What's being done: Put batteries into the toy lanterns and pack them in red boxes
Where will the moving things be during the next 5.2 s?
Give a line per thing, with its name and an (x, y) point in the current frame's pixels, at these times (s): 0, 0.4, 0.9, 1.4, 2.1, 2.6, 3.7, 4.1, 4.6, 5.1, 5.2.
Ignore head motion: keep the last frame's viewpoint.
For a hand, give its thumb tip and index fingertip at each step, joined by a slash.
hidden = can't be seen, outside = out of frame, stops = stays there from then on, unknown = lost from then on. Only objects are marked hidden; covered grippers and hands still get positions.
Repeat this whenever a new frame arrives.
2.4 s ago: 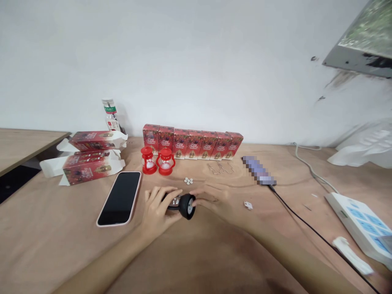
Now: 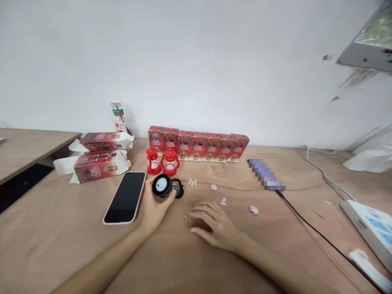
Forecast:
black toy lantern: (168, 188) (174, 191) (176, 193) (177, 194) (177, 194) (175, 193) (191, 208) (192, 206) (192, 203) (210, 183) (213, 181)
thin wire lantern handle: (190, 212) (195, 214) (194, 204) (195, 204) (194, 203) (191, 204) (192, 218) (199, 214) (192, 211) (218, 187) (220, 185)
left hand: (172, 189)/(161, 179) (176, 192)/(165, 182) (175, 186)/(170, 185) (177, 187)/(171, 184) (177, 187)/(174, 185) (172, 184)/(174, 185) (195, 221)/(188, 197) (192, 217)/(189, 195) (193, 214)/(191, 194) (182, 214)/(186, 200) (182, 215)/(186, 202)
right hand: (192, 229)/(189, 215) (195, 216)/(196, 195) (192, 207)/(193, 187) (193, 207)/(193, 189) (193, 207)/(194, 188) (191, 208)/(192, 188) (194, 234)/(181, 245) (193, 221)/(204, 191) (187, 216)/(188, 196) (205, 185)/(207, 178) (207, 183)/(211, 175)

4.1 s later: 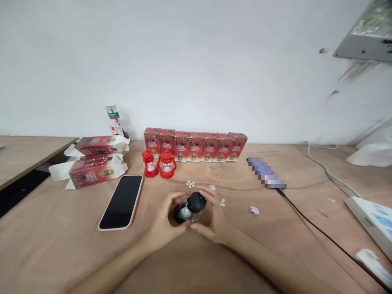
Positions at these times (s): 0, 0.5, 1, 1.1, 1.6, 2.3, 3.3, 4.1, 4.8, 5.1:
black toy lantern: (189, 209) (189, 206) (208, 185) (211, 182) stops
red lantern box: (97, 145) (97, 145) (97, 145) (97, 145) (97, 145) (95, 147) (171, 209) (166, 200) (168, 202) (168, 204)
thin wire lantern handle: (195, 218) (189, 215) (216, 188) (218, 186) (217, 187) (215, 187) hidden hidden hidden hidden
left hand: (190, 221)/(185, 198) (190, 218)/(188, 197) (180, 218)/(183, 203) (179, 218)/(184, 205) (139, 171)/(142, 166) (113, 169)/(99, 160) (178, 216)/(191, 194) (182, 206)/(195, 204) (186, 215)/(183, 211) (186, 214)/(183, 208)
right hand: (190, 225)/(200, 193) (184, 220)/(185, 198) (202, 187)/(205, 179) (205, 184)/(209, 176) (205, 186)/(211, 175) (204, 216)/(203, 216) (207, 204)/(206, 203) (195, 206)/(193, 192) (197, 205)/(196, 199) (197, 209)/(189, 215)

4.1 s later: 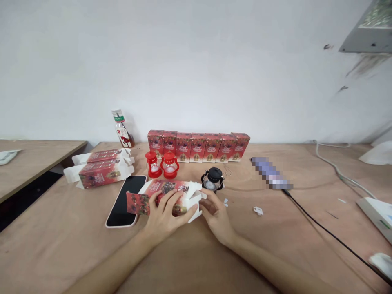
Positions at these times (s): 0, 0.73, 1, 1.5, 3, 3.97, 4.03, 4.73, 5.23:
black toy lantern: (213, 180) (213, 180) (213, 180) (213, 180) (213, 180) (223, 171) (229, 167) (203, 180) (197, 194)
red lantern box: (168, 198) (169, 200) (170, 202) (172, 201) (174, 200) (191, 208) (188, 207) (194, 213) (195, 209)
left hand: (185, 205)/(197, 203) (188, 214)/(185, 209) (188, 213)/(185, 207) (186, 208)/(189, 202) (181, 235)/(161, 196) (183, 218)/(170, 197) (185, 215)/(171, 191) (197, 220)/(182, 201) (196, 218)/(183, 189)
right hand: (197, 205)/(195, 191) (199, 204)/(198, 199) (199, 208)/(191, 214) (205, 207)/(196, 202) (182, 236)/(176, 226) (223, 177)/(236, 156) (234, 172)/(252, 146) (207, 180)/(214, 154) (194, 198)/(188, 191)

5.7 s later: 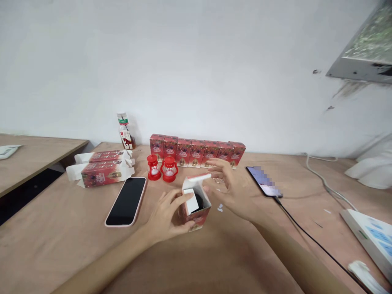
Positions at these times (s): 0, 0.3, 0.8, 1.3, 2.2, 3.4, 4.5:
red lantern box: (196, 206) (194, 210) (194, 209) (261, 156) (244, 154) (242, 150) (217, 144)
red lantern box: (236, 154) (236, 154) (236, 154) (236, 154) (235, 152) (232, 151) (204, 141)
red lantern box: (224, 153) (224, 153) (224, 153) (224, 153) (223, 150) (220, 150) (188, 137)
red lantern box: (184, 153) (184, 153) (184, 153) (184, 153) (182, 151) (182, 149) (181, 137)
red lantern box: (170, 148) (170, 148) (170, 148) (170, 148) (172, 146) (171, 145) (170, 135)
red lantern box: (157, 146) (157, 146) (157, 146) (157, 146) (160, 146) (160, 145) (155, 134)
left hand: (189, 220)/(193, 197) (191, 217)/(191, 195) (188, 230)/(188, 199) (172, 219)/(183, 206) (169, 150)/(164, 135) (174, 144)/(169, 135) (166, 165)/(165, 160)
right hand: (205, 185)/(206, 164) (195, 206)/(185, 178) (193, 225)/(184, 208) (259, 165)/(258, 143) (241, 158)/(239, 144) (222, 151)/(222, 142) (196, 140)/(197, 126)

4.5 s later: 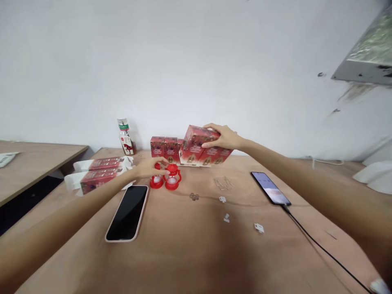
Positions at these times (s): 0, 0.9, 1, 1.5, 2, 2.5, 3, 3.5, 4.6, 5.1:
red toy lantern: (172, 177) (172, 177) (172, 177) (172, 177) (172, 177) (176, 181) (191, 189) (184, 204) (187, 211) (190, 214)
red lantern box: (223, 150) (187, 161) (187, 161) (189, 159) (184, 159) stops
red lantern box: (210, 148) (173, 158) (172, 158) (173, 157) (169, 156) (170, 160) stops
red lantern box: (194, 145) (157, 155) stops
left hand: (169, 172)/(168, 166) (152, 166)/(146, 155) (158, 165)/(153, 152) (164, 169)/(162, 160) (154, 157)/(153, 155) (175, 178)/(181, 167) (191, 191)/(182, 181) (189, 218)/(183, 198) (181, 215)/(186, 201) (183, 217)/(188, 204)
right hand: (201, 146)/(201, 131) (158, 157)/(166, 143) (158, 157)/(166, 143) (187, 157)/(192, 145) unknown

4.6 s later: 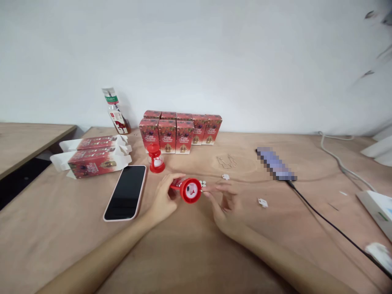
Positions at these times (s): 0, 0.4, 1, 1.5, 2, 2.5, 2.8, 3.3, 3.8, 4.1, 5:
red toy lantern: (187, 189) (190, 192) (184, 188) (185, 189) (186, 188) (186, 187) (184, 187) (186, 188) (186, 188) (186, 188) (183, 182)
right hand: (209, 192)/(214, 190) (203, 194)/(207, 192) (204, 185)/(201, 187) (205, 186)/(201, 187) (206, 184)/(210, 186) (205, 179)/(207, 183) (205, 181)/(201, 180) (202, 181)/(200, 183) (195, 184)/(189, 186) (197, 184)/(191, 188) (223, 175)/(215, 170)

